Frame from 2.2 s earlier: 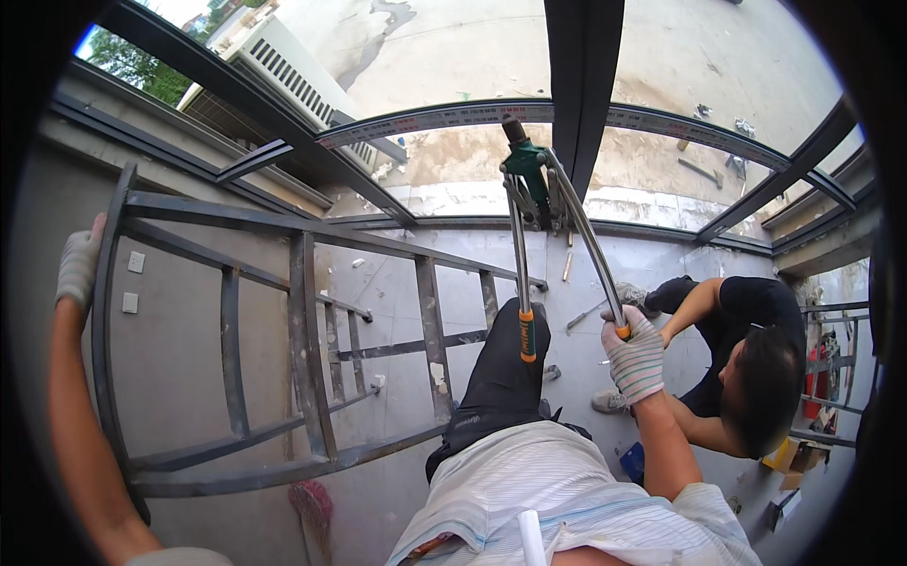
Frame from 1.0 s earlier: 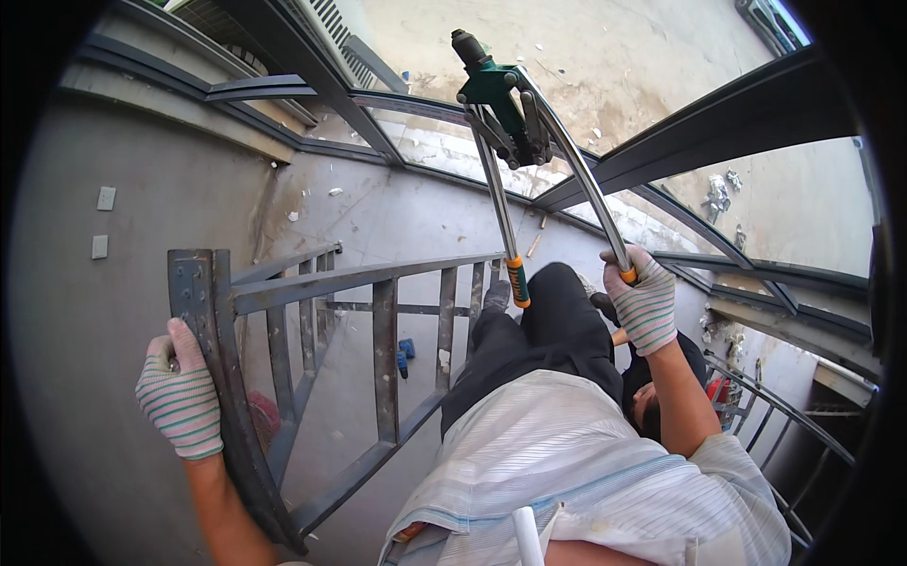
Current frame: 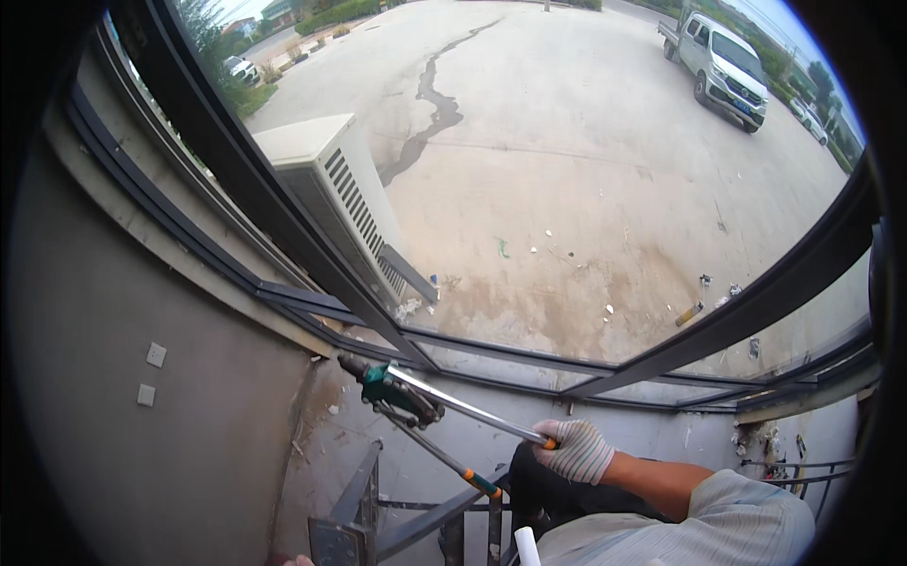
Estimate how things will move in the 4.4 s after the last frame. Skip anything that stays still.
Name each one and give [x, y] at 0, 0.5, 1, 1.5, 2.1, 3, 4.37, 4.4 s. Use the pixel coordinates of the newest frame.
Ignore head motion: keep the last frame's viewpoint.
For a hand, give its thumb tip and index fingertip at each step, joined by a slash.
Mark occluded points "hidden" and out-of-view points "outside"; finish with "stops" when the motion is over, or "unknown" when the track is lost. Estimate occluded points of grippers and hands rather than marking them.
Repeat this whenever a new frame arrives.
long-handled green rivet gun: [401, 395] [364, 399] [350, 391] [427, 445] [453, 408] [528, 419] [560, 371] [555, 373]
left hand: [302, 557]/outside [313, 554]/outside [325, 521]/[330, 531] [356, 473]/[375, 498] [351, 493]/[345, 509] [448, 488]/[467, 484] [524, 537]/[580, 514] [520, 540]/[577, 515]
right hand: [536, 450]/[531, 439] [539, 453]/[531, 440] [547, 478]/[536, 466] [567, 529]/[553, 510] [586, 554]/[577, 526] outside/[599, 541] [622, 560]/[625, 544] [620, 561]/[622, 545]

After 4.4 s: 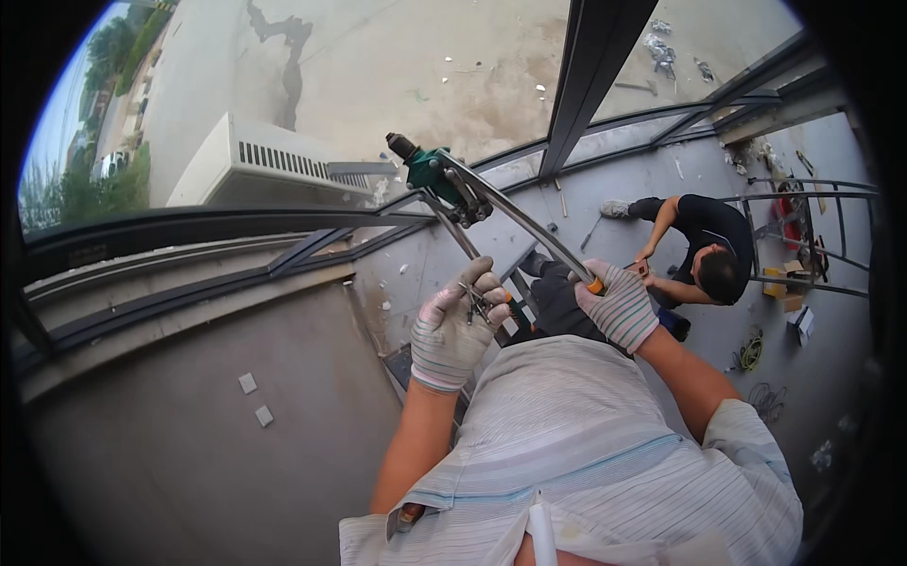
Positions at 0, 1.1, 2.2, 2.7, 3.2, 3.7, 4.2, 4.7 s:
long-handled green rivet gun: [444, 184] [414, 191] [528, 287] [516, 297] [505, 303] [503, 305] [506, 305] [497, 305]
left hand: [451, 288]/[488, 261] [408, 297]/[419, 296] [442, 313]/[460, 319] [418, 288]/[440, 275] [426, 291]/[435, 280] [424, 292]/[427, 283] [433, 279]/[420, 287] [390, 248]/[441, 249]
right hand: [578, 288]/[578, 275] [557, 316]/[553, 308] [665, 282]/[649, 263] [670, 278]/[652, 261] [663, 275]/[648, 261] [664, 278]/[650, 258] [671, 275]/[660, 257] [663, 276]/[651, 260]

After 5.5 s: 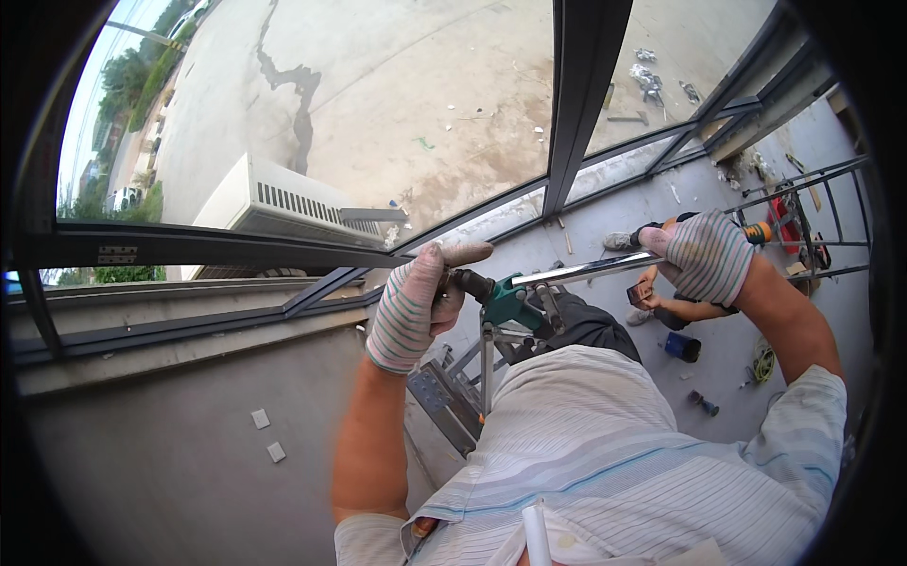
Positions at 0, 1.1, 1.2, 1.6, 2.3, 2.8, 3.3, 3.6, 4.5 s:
long-handled green rivet gun: [512, 306] [542, 175] [555, 119] hidden hidden hidden hidden hidden hidden
small metal blind rivet: hidden [497, 112] [509, 51] hidden hidden hidden hidden hidden hidden
left hand: [433, 241]/[486, 254] [504, 349]/[497, 353] [504, 333]/[497, 331] [498, 206]/[472, 215] [520, 88]/[495, 113] outside/[490, 105] outside/[616, 89] unknown
right hand: [663, 255]/[658, 242] [678, 216]/[670, 200] [696, 180]/[690, 164] [760, 1]/[761, 5] unknown

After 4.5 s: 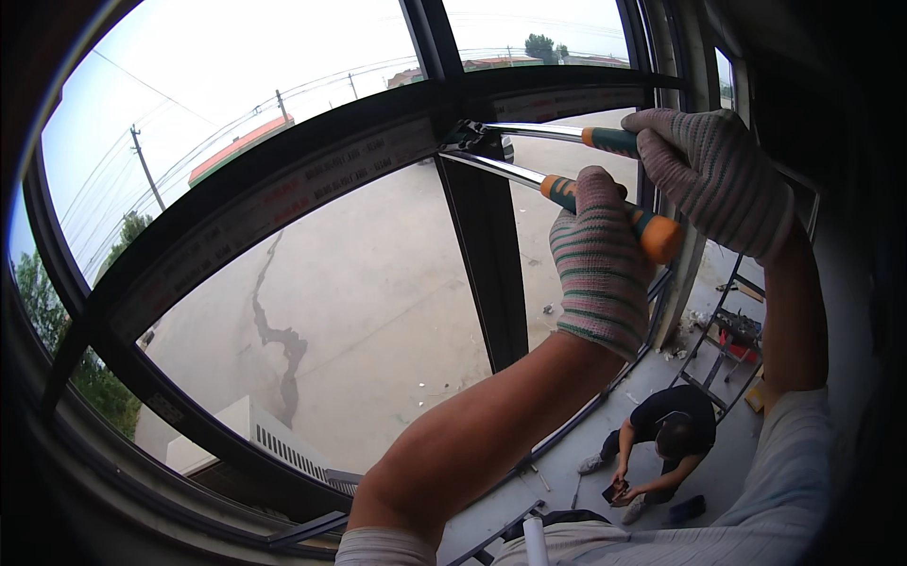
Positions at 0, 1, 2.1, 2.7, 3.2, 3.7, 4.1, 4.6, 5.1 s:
long-handled green rivet gun: [479, 141] [481, 144] [483, 204] [431, 404] [423, 455] [454, 534] [455, 531] [453, 535] [453, 540]
left hand: [595, 165]/[601, 195] [461, 319]/[470, 354] [567, 374]/[562, 390] [368, 509]/[354, 509] outside outside [387, 561]/[401, 561] [367, 528]/[380, 525] [380, 511]/[390, 511]
right hand: [643, 144]/[641, 148] [645, 89]/[654, 76] [662, 247]/[686, 255] [567, 398]/[557, 383] [560, 451]/[550, 440] [579, 492]/[577, 483] [580, 487]/[572, 484] [574, 499]/[576, 479] [585, 488]/[577, 476]

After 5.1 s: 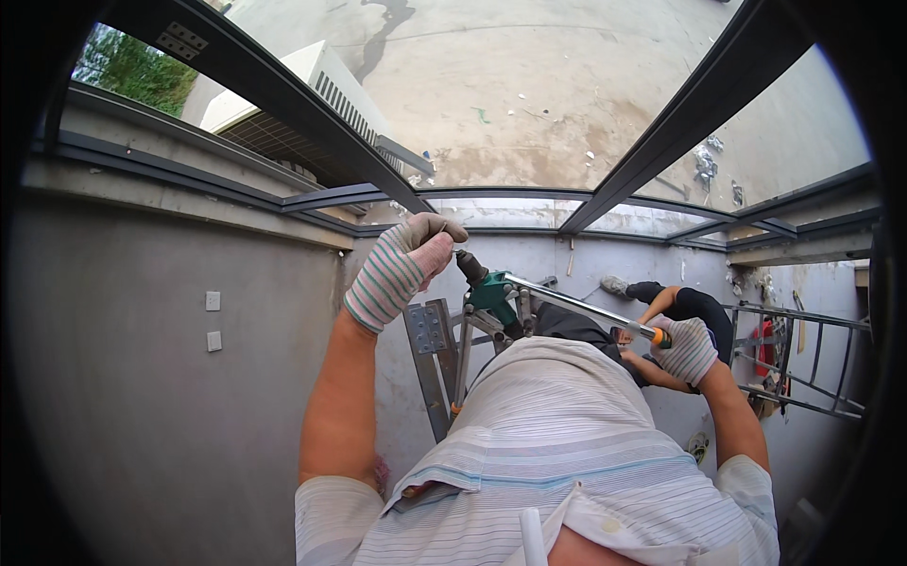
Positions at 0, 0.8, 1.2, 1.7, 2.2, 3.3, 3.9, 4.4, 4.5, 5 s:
long-handled green rivet gun: [492, 297] [492, 301] [493, 300] [519, 300] [514, 296] [510, 290] [601, 161] [778, 65] hidden hidden
small metal blind rivet: [455, 252] [463, 252] [469, 253] hidden hidden [478, 242] [589, 98] hidden hidden hidden
left hand: [450, 236]/[460, 240] [478, 238]/[479, 242] [471, 210]/[481, 238] [488, 231]/[505, 253] [485, 226]/[501, 247] [472, 223]/[470, 253] [480, 319]/[477, 334] [568, 198]/[544, 216] [615, 141]/[582, 172] [639, 13]/[599, 60]
right hand: [650, 349]/[653, 329] [655, 349]/[657, 331] [657, 352]/[663, 333] [701, 324]/[704, 308] [712, 293]/[727, 300] [697, 290]/[715, 295] [722, 293]/[733, 297] [793, 251]/[793, 266] [820, 240]/[819, 246] [850, 196]/[846, 201]

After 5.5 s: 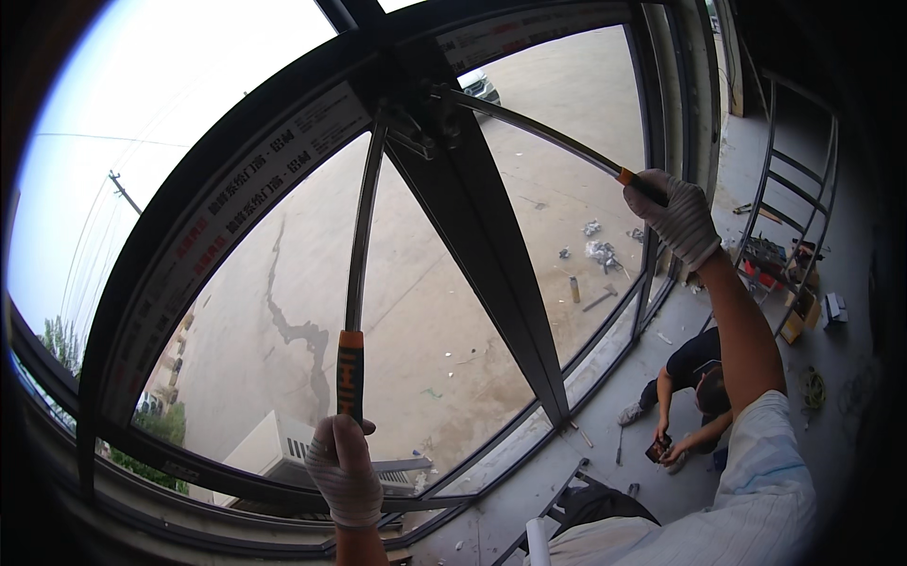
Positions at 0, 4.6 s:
long-handled green rivet gun: [414, 119] [390, 29]
right hand: [622, 191]/[631, 189] [437, 44]/outside

